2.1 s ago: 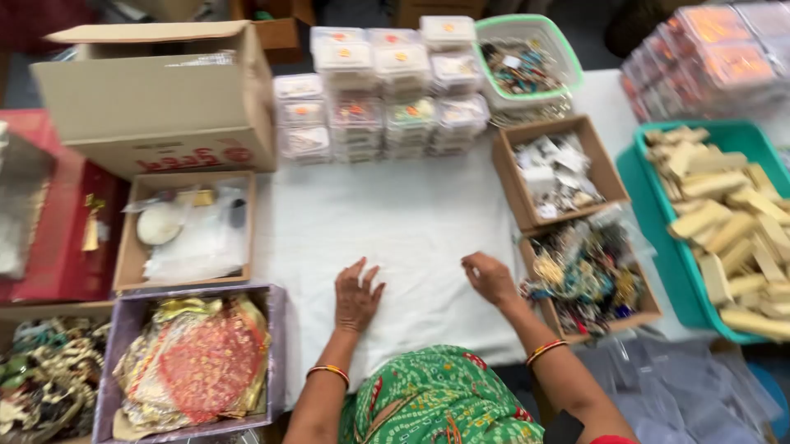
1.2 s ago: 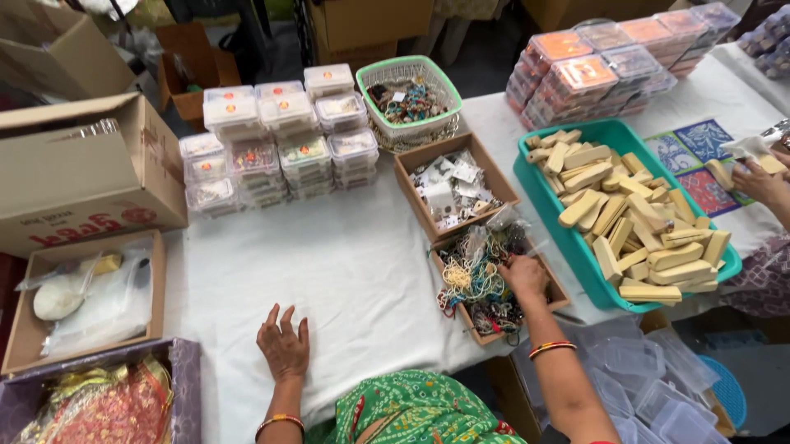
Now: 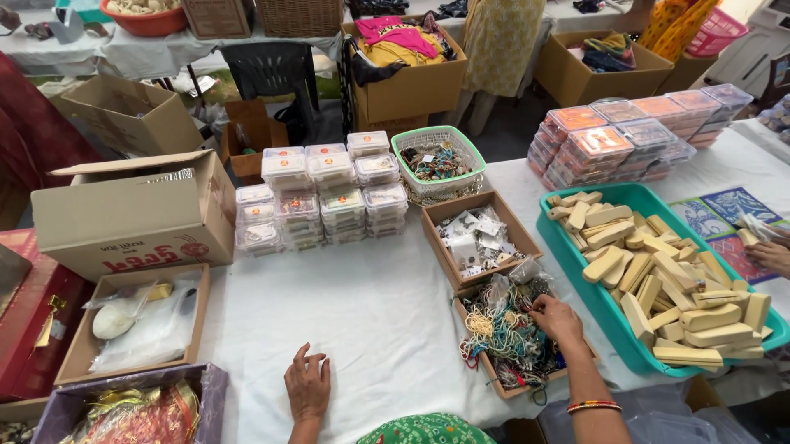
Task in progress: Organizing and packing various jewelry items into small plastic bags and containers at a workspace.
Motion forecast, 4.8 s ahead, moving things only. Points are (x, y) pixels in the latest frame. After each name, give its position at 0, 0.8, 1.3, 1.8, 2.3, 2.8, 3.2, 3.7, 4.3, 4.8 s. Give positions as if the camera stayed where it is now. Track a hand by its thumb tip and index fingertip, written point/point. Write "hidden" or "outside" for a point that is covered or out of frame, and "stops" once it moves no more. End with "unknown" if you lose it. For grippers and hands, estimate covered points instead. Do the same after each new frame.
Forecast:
cream beaded necklace: hidden (530, 298) (480, 283) (470, 284) (367, 356) (375, 358) (377, 360) (358, 361) (376, 354) (377, 354)
left hand: (327, 362)/(322, 358) (354, 341)/(352, 338) (479, 283)/(480, 289) (421, 244)/(429, 249) (331, 350)/(315, 338) (360, 372)/(350, 343) (344, 369)/(330, 350) (351, 374)/(347, 365) (375, 356)/(372, 352) (374, 346)/(374, 358)
right hand: (530, 316)/(534, 309) (531, 273)/(531, 273) (484, 264)/(486, 261) (516, 277)/(511, 276) (394, 339)/(401, 315) (401, 365)/(391, 346) (417, 346)/(419, 339) (371, 367)/(374, 363) (379, 352)/(381, 355) (380, 353)/(382, 352)

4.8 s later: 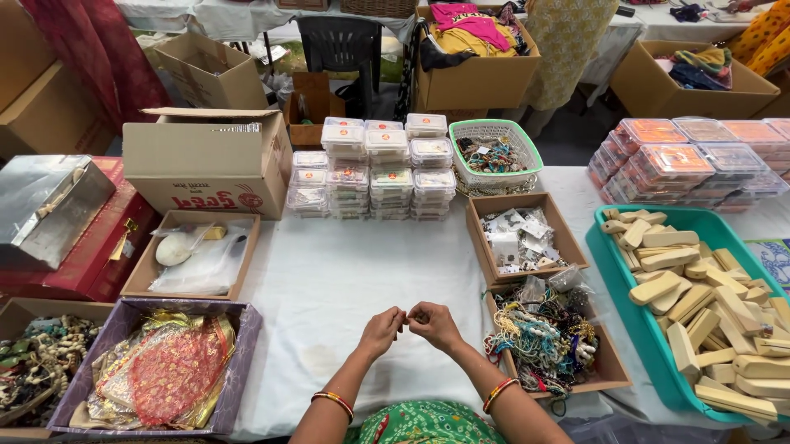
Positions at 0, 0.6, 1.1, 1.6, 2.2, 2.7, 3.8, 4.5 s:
cream beaded necklace: (406, 319) (386, 302) (377, 307) (370, 311) (379, 298) (388, 298) (386, 295) (411, 300)
left hand: (405, 311)/(403, 323) (302, 284)/(302, 282) (300, 301)/(287, 288) (324, 312)/(305, 287) (295, 301)/(295, 302) (351, 316)/(341, 292) (354, 299)/(350, 298) (373, 273)/(378, 269)
right hand: (410, 319)/(411, 319) (462, 278)/(462, 273) (456, 293)/(461, 281) (390, 315)/(393, 290) (471, 297)/(463, 293) (359, 332)/(363, 302) (382, 306)/(379, 281) (375, 302)/(371, 308)

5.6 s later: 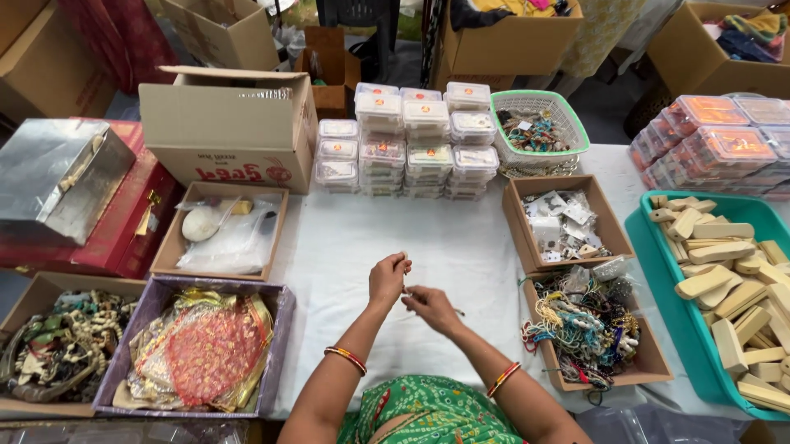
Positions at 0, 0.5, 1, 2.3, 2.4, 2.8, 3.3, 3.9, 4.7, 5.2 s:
cream beaded necklace: (406, 290) (425, 282) (403, 274) (423, 278) (426, 280) (421, 275) (424, 274) (423, 276) (416, 281) (377, 287)
left hand: (404, 260)/(407, 255) (418, 278)/(428, 283) (403, 258)/(407, 253) (419, 273)/(423, 283) (422, 272)/(428, 283) (419, 270)/(416, 271) (418, 270)/(412, 272) (417, 271)/(412, 273) (409, 272)/(408, 282) (371, 273)/(381, 282)
right hand: (405, 299)/(403, 292) (432, 267)/(430, 270) (410, 300)/(406, 296) (438, 271)/(434, 262) (437, 269)/(436, 262) (428, 271)/(420, 267) (432, 273)/(428, 266) (427, 277)/(437, 265) (433, 275)/(428, 269) (383, 279)/(380, 279)

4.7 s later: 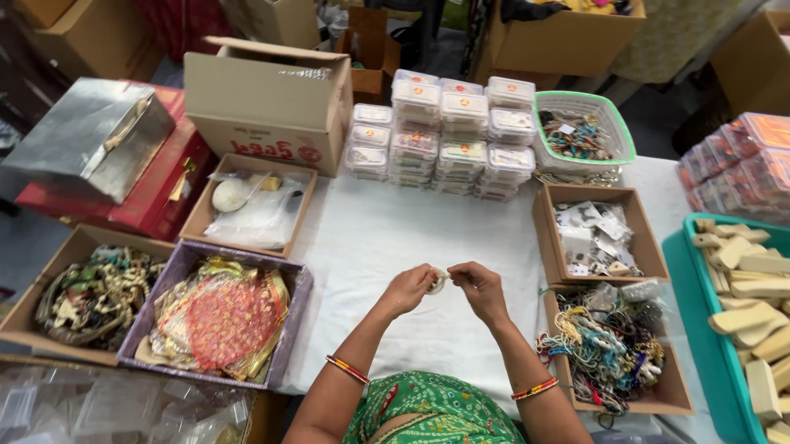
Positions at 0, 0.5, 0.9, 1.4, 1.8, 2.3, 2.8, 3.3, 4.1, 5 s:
cream beaded necklace: (437, 280) (397, 280) (402, 281) (414, 286) (413, 283) (411, 285) (413, 286) (417, 291) (422, 301) (434, 295)
small clear plastic bag: hidden hidden hidden hidden hidden (253, 198) (251, 163) (409, 255) (420, 274) (412, 275)
left hand: (431, 270)/(429, 279) (393, 266)/(402, 276) (392, 263)/(384, 274) (263, 211)/(261, 201) (239, 201)/(236, 195) (252, 210)/(250, 207) (258, 180)/(258, 183) (412, 276)/(413, 265) (417, 284)/(411, 277) (416, 310)/(425, 286)
right hand: (454, 276)/(450, 269) (404, 273)/(401, 272) (410, 277)/(409, 270) (424, 283)/(422, 277) (423, 281)/(421, 275) (423, 282)/(421, 276) (424, 283)/(421, 278) (425, 291)/(422, 277) (426, 302)/(422, 287) (434, 298)/(443, 290)

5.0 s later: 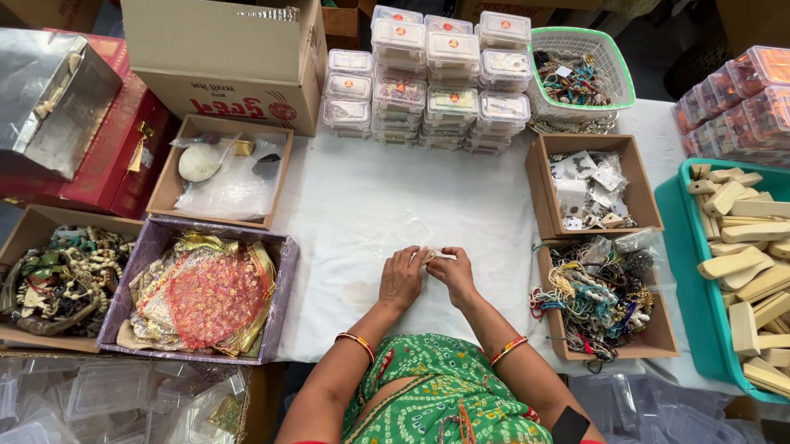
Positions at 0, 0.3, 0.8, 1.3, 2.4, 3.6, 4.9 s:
cream beaded necklace: (433, 257) (427, 253) (417, 246) (412, 236) (417, 218) (406, 275) (406, 275)
small clear plastic bag: (410, 237) (413, 240) (409, 235) (409, 234) (408, 233) (431, 256) (421, 269)
left hand: (416, 273)/(424, 248) (415, 275)/(427, 255) (416, 274)/(429, 258) (415, 273)/(425, 258) (413, 273)/(421, 262) (367, 246)/(347, 228) (394, 257)/(392, 251)
right hand: (433, 259)/(442, 250) (436, 282)/(438, 267) (416, 283)/(417, 265) (413, 275)/(410, 255) (413, 267)/(410, 253) (459, 233)/(474, 213) (446, 248)/(445, 239)

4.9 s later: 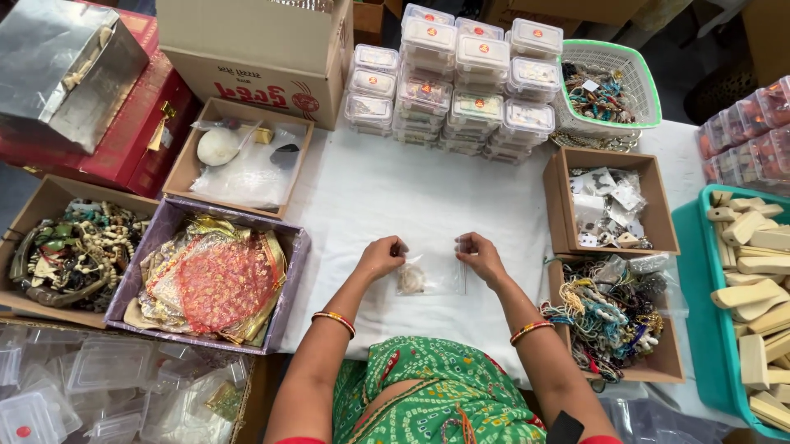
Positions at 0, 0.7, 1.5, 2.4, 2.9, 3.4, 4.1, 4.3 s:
cream beaded necklace: (411, 280) (424, 266) hidden hidden hidden (452, 260) (464, 244) (457, 251)
small clear plastic bag: (431, 271) (435, 268) (444, 266) (445, 263) (448, 261) (445, 259) (451, 245) (445, 252)
left hand: (405, 257)/(404, 251) (403, 269)/(406, 263) (443, 288)/(441, 271) (432, 277)/(428, 265) (430, 280)/(444, 261) (446, 260)/(444, 253) (446, 247)/(444, 228) (443, 256)/(439, 233)
right hand: (458, 253)/(457, 244) (467, 279)/(464, 273) (453, 239)/(447, 237) (448, 284)/(447, 276) (444, 283)/(444, 270) (454, 256)/(452, 252) (467, 239)/(465, 239) (461, 246)/(461, 245)

